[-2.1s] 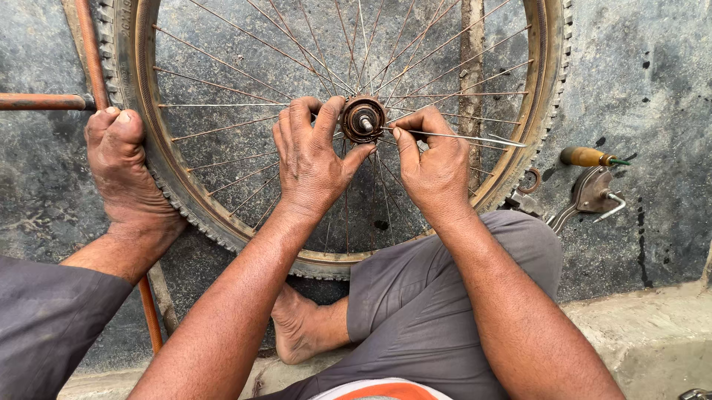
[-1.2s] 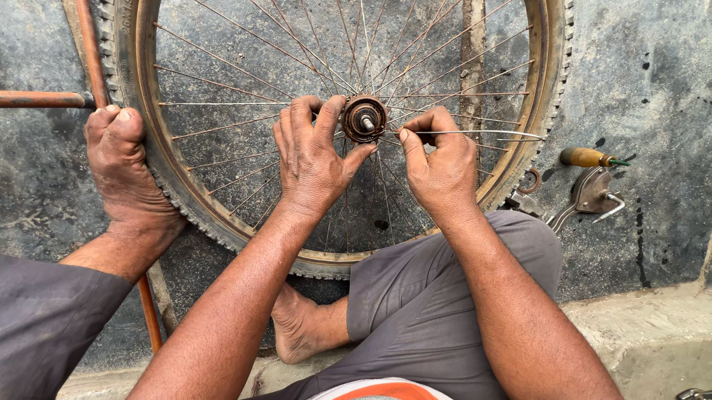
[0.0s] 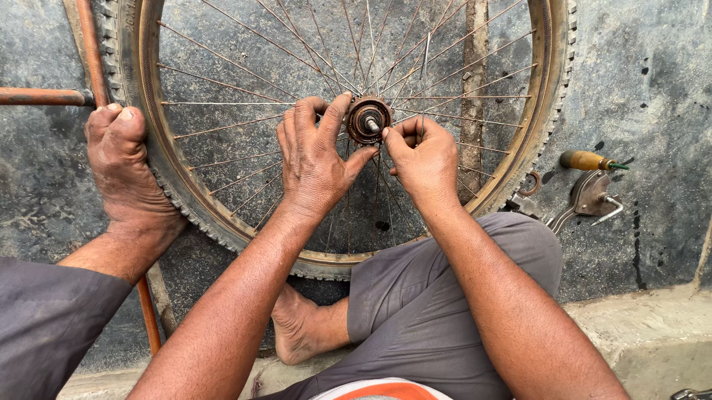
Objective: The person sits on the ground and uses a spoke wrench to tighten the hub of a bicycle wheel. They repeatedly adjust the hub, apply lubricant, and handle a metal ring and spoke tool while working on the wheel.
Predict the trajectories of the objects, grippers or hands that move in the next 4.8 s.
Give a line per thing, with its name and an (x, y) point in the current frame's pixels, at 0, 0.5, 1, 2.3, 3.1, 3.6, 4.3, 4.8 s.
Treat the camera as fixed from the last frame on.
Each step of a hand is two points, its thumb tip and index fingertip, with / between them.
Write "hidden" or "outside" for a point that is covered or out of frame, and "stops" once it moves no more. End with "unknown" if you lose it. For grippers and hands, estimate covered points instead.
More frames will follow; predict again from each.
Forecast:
bent wire spoke tool: (425, 72) (411, 86) (507, 75) (467, 109) (465, 110) (464, 112) (456, 128) (465, 139)
right hand: (389, 132)/(394, 139) (386, 133)/(396, 138) (479, 90)/(440, 108) (408, 119)/(405, 117) (408, 118)/(406, 117) (399, 127)/(396, 124) (396, 134)/(395, 128) (396, 133)/(396, 129)

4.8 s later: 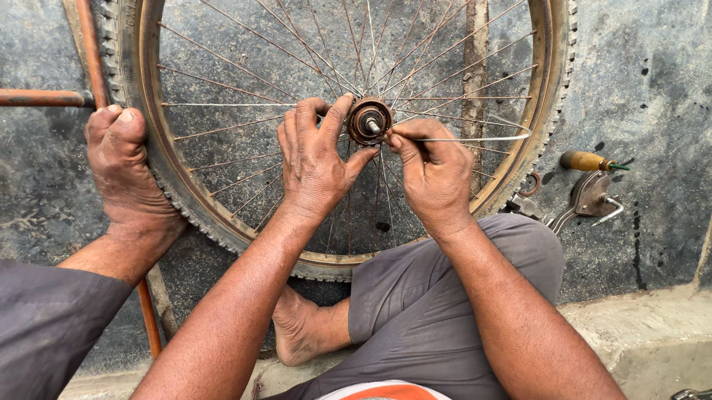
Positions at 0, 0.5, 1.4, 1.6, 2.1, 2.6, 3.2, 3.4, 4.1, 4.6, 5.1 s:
bent wire spoke tool: (465, 140) (447, 142) (453, 146) (460, 146) (451, 131) (458, 117) (455, 121) (454, 123) (456, 131) (448, 132) (444, 136)

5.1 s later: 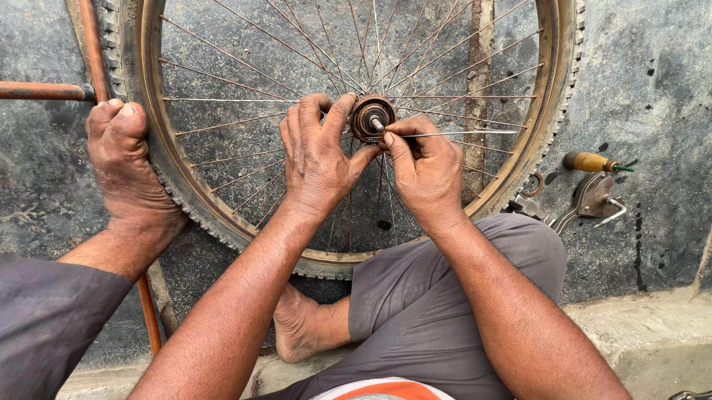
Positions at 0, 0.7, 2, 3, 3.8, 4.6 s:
bent wire spoke tool: (449, 133) (448, 138) (449, 146) (447, 146) (446, 146) (453, 148)

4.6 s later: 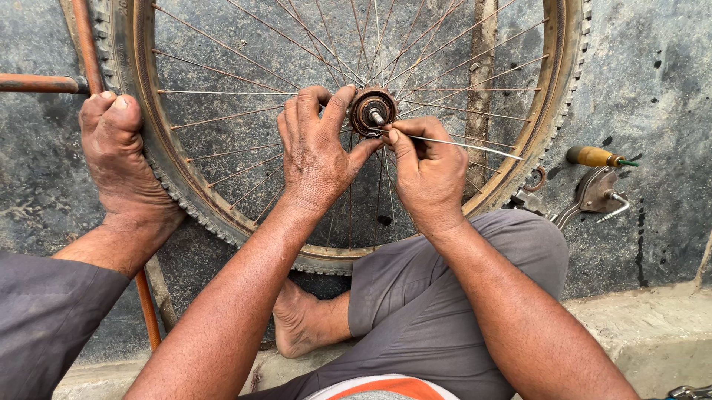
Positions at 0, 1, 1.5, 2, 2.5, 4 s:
bent wire spoke tool: (454, 143) (444, 147) (445, 149) (447, 147) (516, 128) (460, 143)
right hand: (393, 130)/(394, 127) (386, 133)/(389, 129) (386, 134)/(389, 129) (385, 133)/(388, 130) (443, 115)/(444, 115) (390, 133)/(391, 132)

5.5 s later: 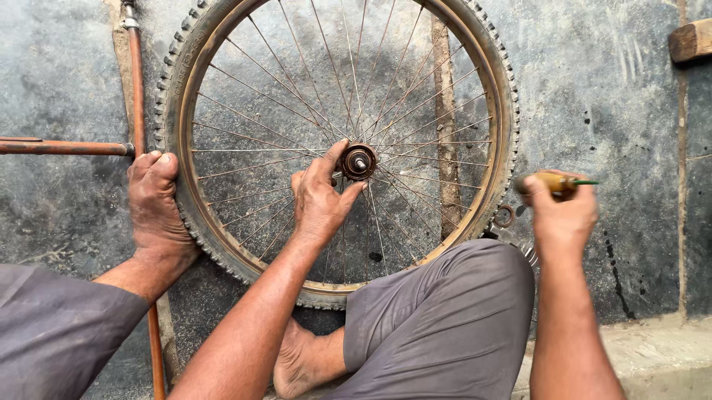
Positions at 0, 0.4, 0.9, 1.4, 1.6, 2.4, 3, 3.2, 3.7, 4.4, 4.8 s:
small oil bottle with green nozzle: (548, 184) (454, 186) (429, 199) (427, 200) (406, 208) (364, 202) (366, 204) (367, 203) (412, 213) (503, 194) (597, 199)
right hand: (532, 184)/(554, 177) (440, 193)/(458, 172) (417, 210)/(435, 191) (417, 210)/(430, 186) (404, 220)/(421, 187) (363, 218)/(373, 193) (364, 220)/(375, 197) (364, 219)/(376, 197) (408, 224)/(423, 206) (509, 203)/(518, 192) (581, 199)/(595, 191)

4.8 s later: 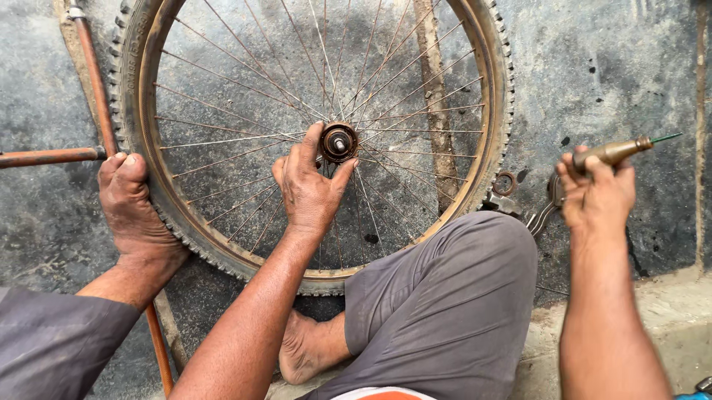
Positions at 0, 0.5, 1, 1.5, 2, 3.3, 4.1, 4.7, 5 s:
small oil bottle with green nozzle: (611, 153) (590, 135) (568, 130) stops
right hand: (592, 156)/(609, 145) (567, 137)/(607, 127) (469, 147)/(477, 130) (350, 129)/(357, 124) (354, 128)/(359, 124) (356, 127)/(356, 121) (354, 124)/(351, 117) (355, 126)/(354, 119) (363, 127)/(353, 118)

